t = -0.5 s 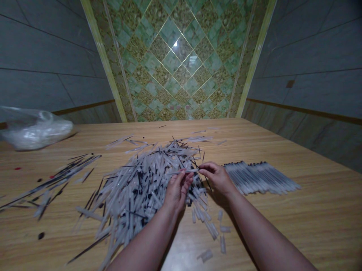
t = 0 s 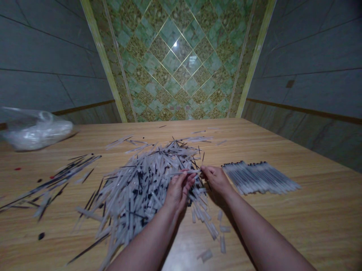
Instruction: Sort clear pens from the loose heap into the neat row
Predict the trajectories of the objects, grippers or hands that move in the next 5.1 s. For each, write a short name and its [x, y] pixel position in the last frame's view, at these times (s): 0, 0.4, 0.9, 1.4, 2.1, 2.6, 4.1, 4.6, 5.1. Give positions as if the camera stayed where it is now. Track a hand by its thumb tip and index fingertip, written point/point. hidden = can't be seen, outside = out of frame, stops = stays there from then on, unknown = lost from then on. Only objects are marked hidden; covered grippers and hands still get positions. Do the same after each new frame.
clear pen: [186, 172] [185, 173] [186, 172] [186, 173] [179, 171] stops
left hand: [187, 173]/[186, 171] [187, 173]/[186, 171] [187, 173]/[186, 171] [188, 174]/[187, 170] [183, 171]/[182, 168] [182, 170]/[181, 168] [183, 170]/[181, 168] [176, 167]/[177, 170] unknown
right hand: [202, 167]/[201, 176] [201, 169]/[201, 174] [203, 169]/[200, 173] [203, 170]/[201, 169] [195, 176]/[197, 181] outside/[189, 254] [205, 177]/[201, 175] [210, 175]/[207, 172] [195, 189]/[194, 188]

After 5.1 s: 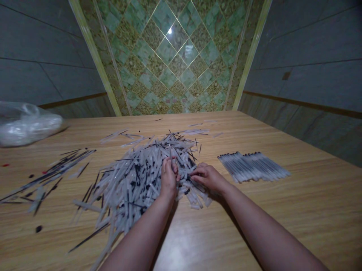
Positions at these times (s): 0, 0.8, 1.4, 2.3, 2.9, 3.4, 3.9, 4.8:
clear pen: [174, 161] [175, 159] [184, 162] [197, 167] [201, 158] [273, 166] hidden hidden
right hand: [192, 179]/[190, 178] [203, 192]/[200, 190] [210, 154]/[205, 153] [207, 159]/[204, 162] [212, 153]/[207, 153] [269, 159]/[268, 157] [227, 159]/[223, 157] [196, 171]/[193, 171]

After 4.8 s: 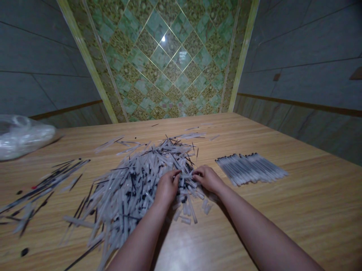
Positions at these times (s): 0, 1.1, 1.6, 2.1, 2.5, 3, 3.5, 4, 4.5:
clear pen: [182, 176] [173, 167] [178, 170] [178, 168] [181, 170] [185, 168] [179, 167] [171, 167] [171, 168]
thin black ink refill: hidden [191, 179] [199, 152] [202, 156] [195, 163] hidden hidden hidden hidden
left hand: [180, 175]/[182, 171] [177, 168]/[177, 164] [181, 170]/[182, 166] [180, 170]/[181, 166] [183, 173]/[186, 168] [183, 173]/[184, 164] [177, 167]/[179, 167] [174, 166]/[175, 166] [175, 167]/[176, 168]
right hand: [194, 177]/[191, 177] [190, 182]/[195, 183] [216, 149]/[213, 148] [217, 148]/[215, 149] [208, 154]/[205, 153] [196, 165]/[192, 162] [192, 171]/[189, 165] [185, 199]/[184, 199] [182, 203]/[185, 203]

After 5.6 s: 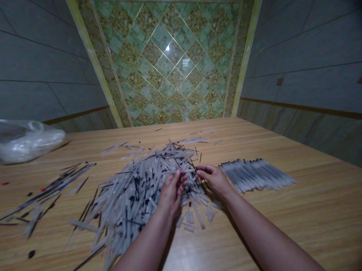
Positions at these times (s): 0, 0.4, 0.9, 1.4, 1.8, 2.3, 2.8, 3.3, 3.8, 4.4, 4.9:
left hand: [180, 172]/[181, 172] [182, 173]/[182, 173] [185, 174]/[186, 173] [184, 174]/[184, 172] [184, 174]/[184, 172] [185, 174]/[185, 172] [184, 173]/[184, 173] [177, 171]/[181, 172] [183, 174]/[187, 174] [183, 174]/[185, 173] [188, 175]/[187, 172]
right hand: [197, 172]/[196, 168] [197, 172]/[196, 167] [200, 170]/[198, 179] [201, 169]/[198, 176] [200, 170]/[198, 173] [200, 172]/[199, 173] [202, 170]/[200, 175] [185, 218]/[192, 212] [187, 210]/[187, 205] [181, 213]/[183, 208] [202, 172]/[200, 173]

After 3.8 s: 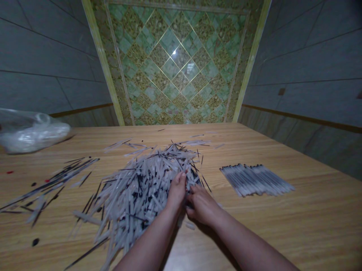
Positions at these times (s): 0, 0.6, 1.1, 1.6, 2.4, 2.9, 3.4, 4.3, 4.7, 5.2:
clear pen: [183, 173] [182, 172] [188, 172] [199, 178] [199, 181] [199, 183] [201, 182] [262, 181] hidden hidden
left hand: [186, 173]/[190, 174] [186, 174]/[187, 173] [191, 175]/[190, 172] [199, 182]/[199, 180] [199, 184]/[200, 184] [198, 183]/[199, 188] [199, 185]/[201, 189] [186, 170]/[188, 169] [185, 170]/[188, 170] [187, 173]/[190, 173]
right hand: [188, 209]/[188, 204] [183, 212]/[184, 207] [205, 173]/[202, 174] [210, 172]/[208, 174] [207, 174]/[205, 176] [206, 176]/[204, 179] [207, 177]/[205, 180] [256, 178]/[257, 178] [219, 178]/[217, 176] [195, 186]/[195, 184]

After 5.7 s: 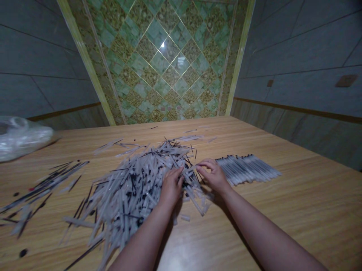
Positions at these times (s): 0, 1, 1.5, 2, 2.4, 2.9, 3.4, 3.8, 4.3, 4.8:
clear pen barrel: [188, 169] [169, 171] [167, 171] [182, 172] [178, 171] [172, 169] [174, 169] [179, 173] [179, 173] [170, 165]
left hand: [185, 177]/[185, 169] [170, 167]/[168, 168] [167, 168]/[166, 169] [186, 172]/[185, 170] [181, 171]/[180, 168] [175, 169]/[174, 167] [177, 169]/[176, 167] [183, 174]/[182, 171] [183, 175]/[183, 171] [173, 167]/[174, 163]
right hand: [197, 167]/[196, 167] [201, 169]/[200, 170] [200, 170]/[199, 171] [196, 172]/[190, 161] [212, 172]/[213, 175] [202, 174]/[200, 173] [205, 173]/[202, 172] [205, 172]/[202, 172] [205, 173]/[202, 172] [200, 175]/[196, 173]

